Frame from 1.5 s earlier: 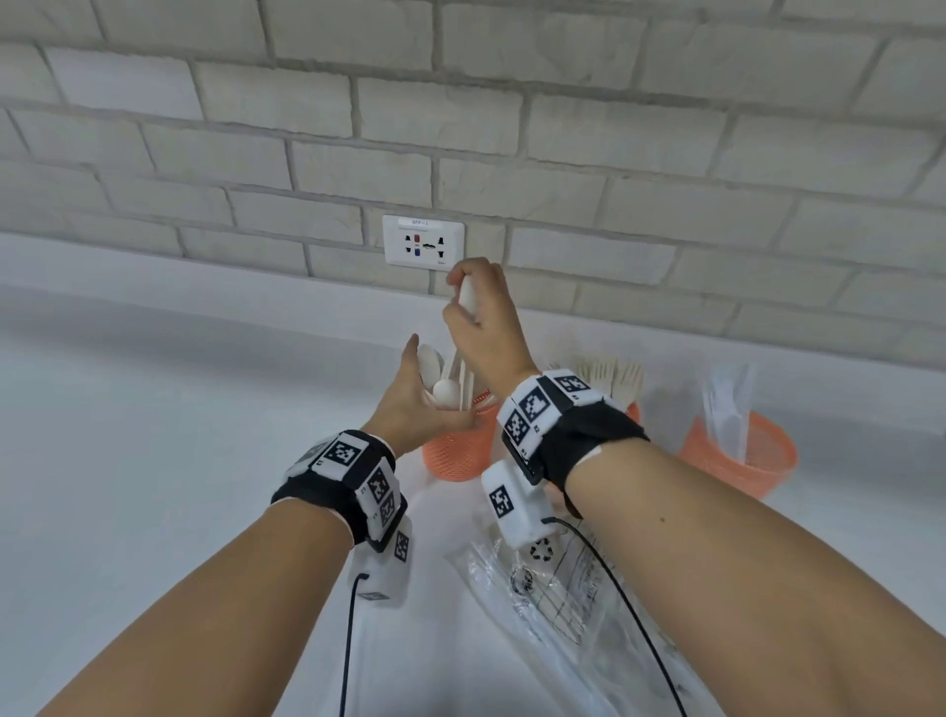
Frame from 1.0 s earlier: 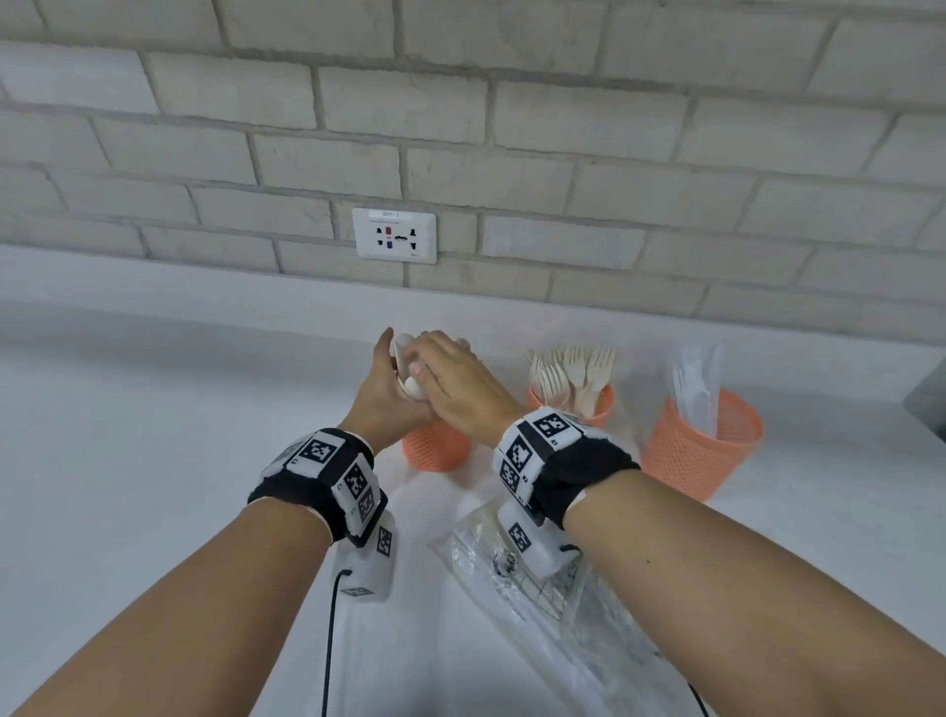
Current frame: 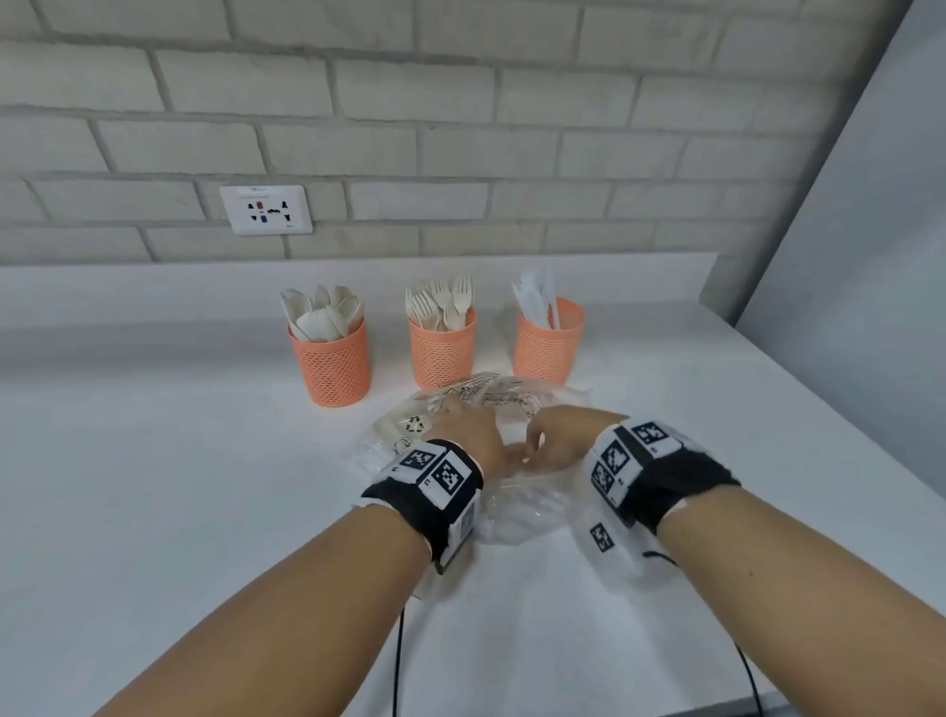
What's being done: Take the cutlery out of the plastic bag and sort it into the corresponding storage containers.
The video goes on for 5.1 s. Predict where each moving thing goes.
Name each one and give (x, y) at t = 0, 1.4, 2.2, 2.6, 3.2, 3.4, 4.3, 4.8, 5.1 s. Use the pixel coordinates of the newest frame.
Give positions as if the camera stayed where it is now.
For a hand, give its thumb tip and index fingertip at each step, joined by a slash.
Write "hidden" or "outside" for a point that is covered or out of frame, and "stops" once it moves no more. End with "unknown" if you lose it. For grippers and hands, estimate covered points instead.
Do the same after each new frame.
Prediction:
clear plastic bag: (480, 451) (494, 439) (498, 451) (496, 451) (498, 447) (490, 451) (497, 466) (501, 463) (520, 454)
bunch of white plastic cutlery: hidden hidden hidden hidden hidden hidden (525, 439) (579, 407) (571, 365)
left hand: (518, 452)/(483, 420) (463, 459)/(465, 364) (511, 489)/(481, 376) (523, 494)/(489, 375) (530, 456)/(486, 375) (581, 468)/(538, 369) (524, 490)/(471, 399) (506, 467)/(461, 407) (493, 383)/(505, 387)
right hand: (530, 470)/(536, 462) (466, 466)/(481, 434) (491, 471)/(512, 471) (495, 460)/(500, 454) (530, 443)/(527, 427) (537, 441)/(537, 436) (551, 478)/(561, 463) (604, 446)/(610, 437) (562, 405)/(552, 401)

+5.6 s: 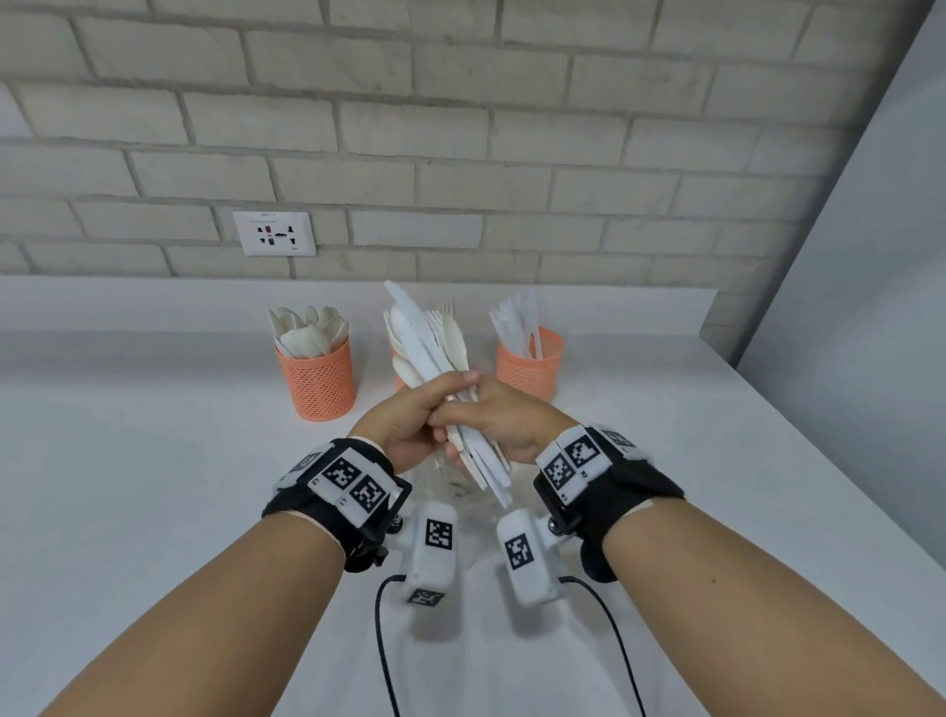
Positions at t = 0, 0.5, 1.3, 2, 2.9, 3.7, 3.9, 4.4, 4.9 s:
bunch of white plastic cutlery: (446, 387) (414, 352) (450, 348) (464, 345) (433, 336) (440, 342) (434, 340) (436, 342) (421, 335)
few white plastic knives: hidden hidden hidden (488, 319) (460, 312) (485, 351) (492, 343) (476, 326) (552, 244)
left hand: (484, 370)/(489, 380) (445, 338)/(460, 348) (473, 364)/(489, 339) (493, 366)/(514, 338) (465, 324)/(472, 323) (462, 331)/(475, 337) (462, 325)/(475, 327) (467, 353)/(471, 349) (445, 340)/(453, 331)
right hand: (425, 421)/(419, 421) (412, 366)/(398, 382) (446, 333)/(459, 321) (468, 338)/(470, 338) (458, 360)/(456, 357) (470, 365)/(456, 373) (475, 349)/(458, 355) (472, 344)/(464, 352) (541, 262)/(532, 260)

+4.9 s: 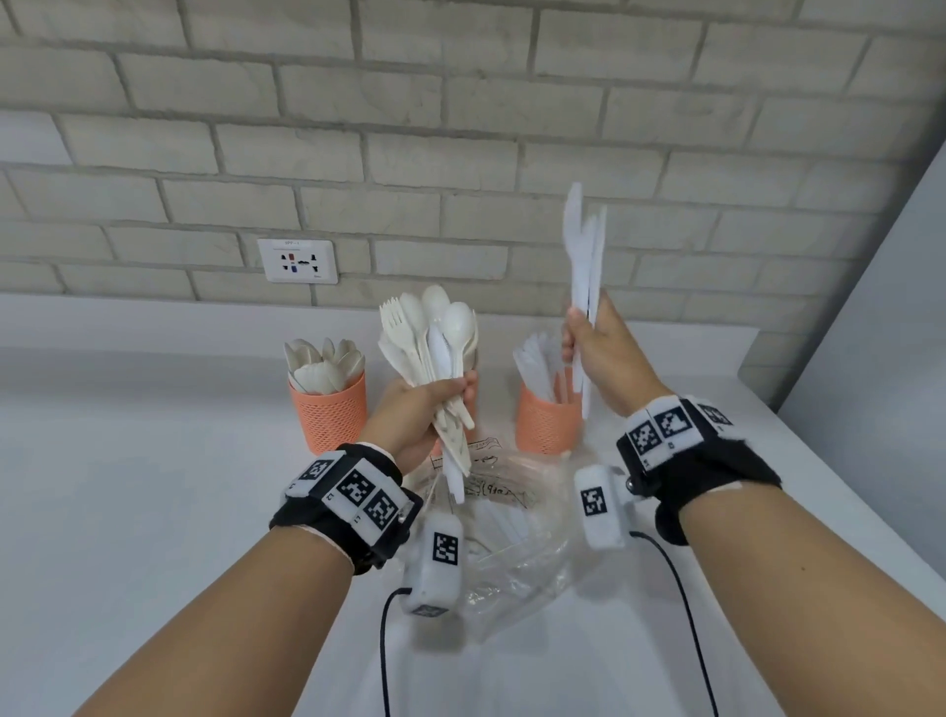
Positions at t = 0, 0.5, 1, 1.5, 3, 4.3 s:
bunch of white plastic cutlery: (439, 378) (452, 379) (452, 376) (406, 359) (385, 359) (435, 398)
few white plastic knives: (584, 288) (559, 331) (542, 370) stops
left hand: (464, 385)/(473, 375) (482, 380)/(490, 378) (481, 373)/(491, 376) (444, 358)/(453, 352) (419, 348)/(422, 349) (469, 408)/(474, 410)
right hand: (571, 305)/(561, 302) (550, 340)/(550, 335) (527, 310)/(518, 283) (449, 408)/(457, 400) (458, 443)/(448, 447) (456, 328)/(455, 328)

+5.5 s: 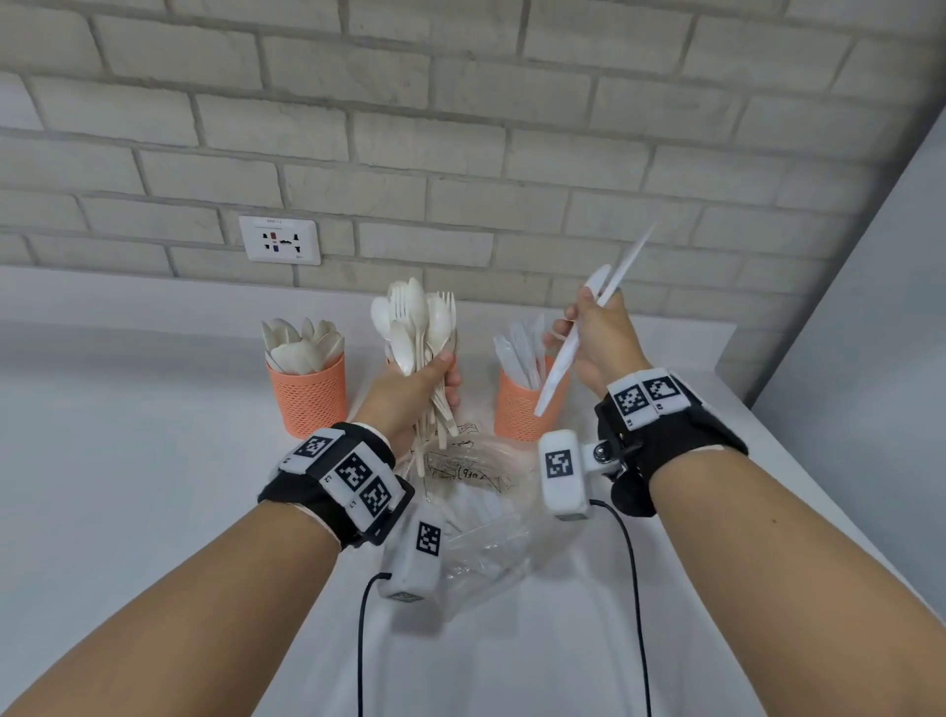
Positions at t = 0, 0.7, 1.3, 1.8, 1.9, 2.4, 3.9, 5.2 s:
bunch of white plastic cutlery: (418, 367) (448, 364) (435, 367) (396, 359) (398, 355) (384, 343) (355, 369) (319, 343)
pair of white plastic knives: (588, 318) (546, 341) hidden hidden hidden hidden hidden hidden
few white plastic forks: hidden hidden (463, 332) (477, 303) (450, 305) (421, 314) (403, 292) (422, 353)
left hand: (450, 351)/(458, 363) (476, 366)/(489, 351) (464, 359)/(477, 355) (427, 354)/(435, 368) (428, 356)/(436, 372) (409, 375)/(393, 346) (395, 385)/(393, 385) (349, 346)/(364, 334)
right hand: (582, 290)/(577, 286) (531, 324)/(531, 318) (473, 301)/(465, 316) (459, 284)/(454, 302) (419, 301)/(419, 304) (381, 328)/(397, 328) (368, 278)/(364, 280) (432, 306)/(415, 309)

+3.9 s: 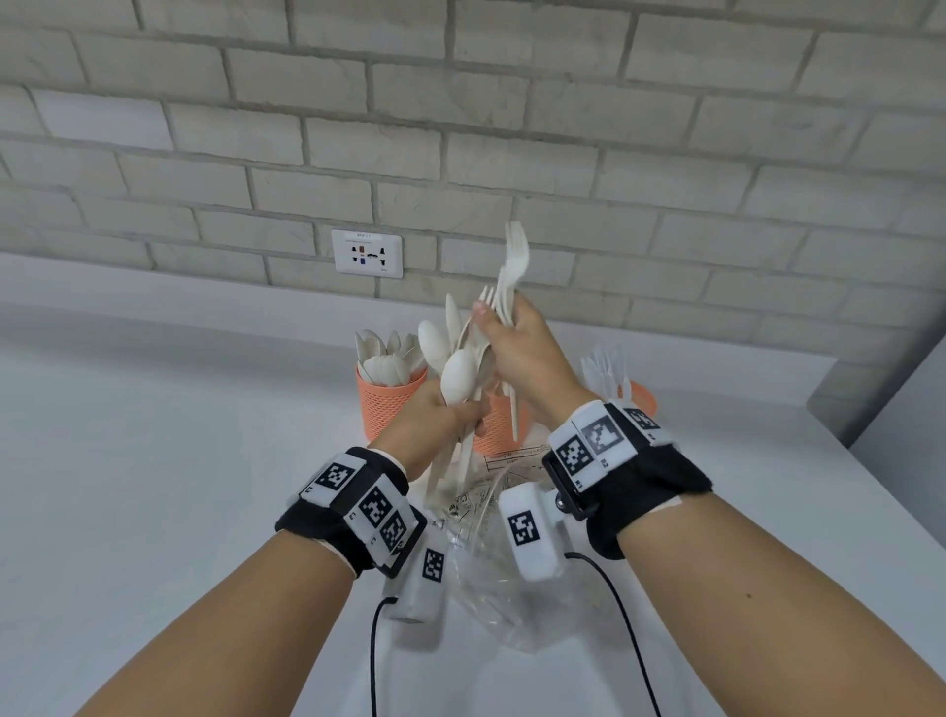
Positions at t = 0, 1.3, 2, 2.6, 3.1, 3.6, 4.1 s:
bunch of white plastic cutlery: (454, 387) (420, 361) (409, 359) (461, 335) (447, 290) (404, 320) (403, 345)
few white plastic forks: (507, 313) (504, 370) stops
left hand: (489, 405)/(488, 405) (445, 363)/(460, 352) (441, 352)/(454, 356) (410, 332)/(375, 301) (412, 376)/(354, 322) (402, 368)/(359, 323) (415, 373)/(363, 312)
right hand: (474, 299)/(468, 300) (517, 325)/(500, 327) (401, 344)/(428, 306) (434, 350)/(435, 325) (426, 300)/(430, 286) (372, 323)/(409, 293) (386, 333)/(402, 325)

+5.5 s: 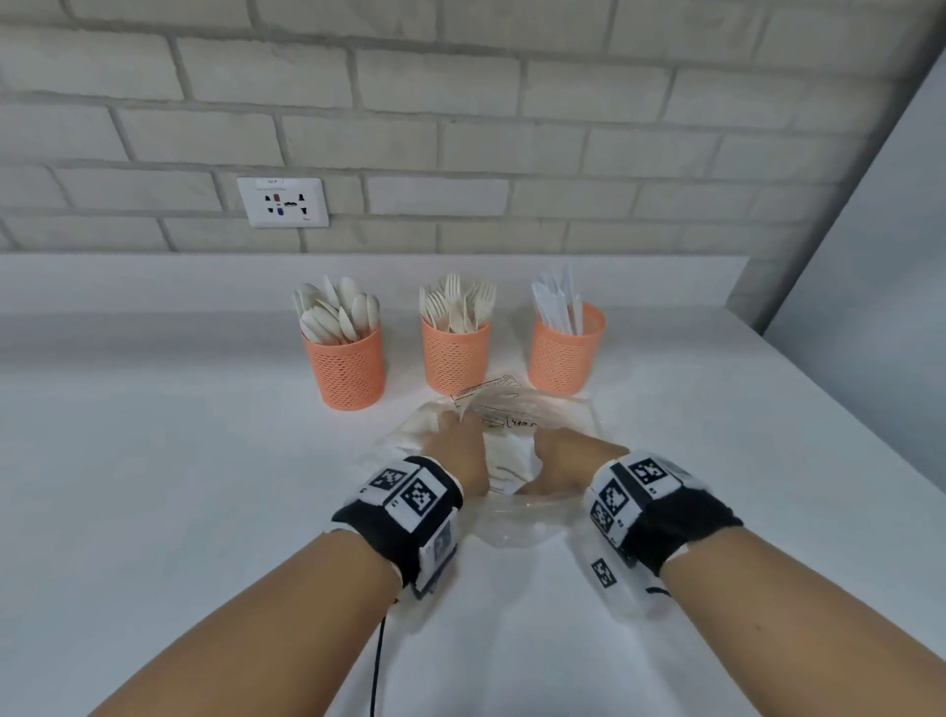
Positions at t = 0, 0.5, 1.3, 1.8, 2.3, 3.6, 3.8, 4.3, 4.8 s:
clear plastic bag: (500, 461) (487, 462) (484, 460) (489, 467) (503, 467) (556, 498) (556, 498) (512, 485) (492, 470)
slim bunch of white knives and spoons: hidden (490, 469) (468, 468) (483, 464) (504, 444) (524, 323) (451, 334) (379, 370) (408, 417)
left hand: (479, 483)/(470, 407) (463, 503)/(442, 471) (475, 540)/(447, 439) (496, 534)/(458, 432) (570, 526)/(502, 410) (557, 328)/(556, 336) (500, 315)/(524, 334) (417, 350)/(415, 358) (450, 412)/(444, 423)
right hand: (516, 496)/(537, 469) (516, 499)/(516, 465) (495, 508)/(484, 470) (494, 470)/(503, 473) (501, 482)/(483, 436) (546, 387)/(537, 319) (481, 405)/(470, 325) (487, 413)/(479, 423) (494, 451)/(474, 426)

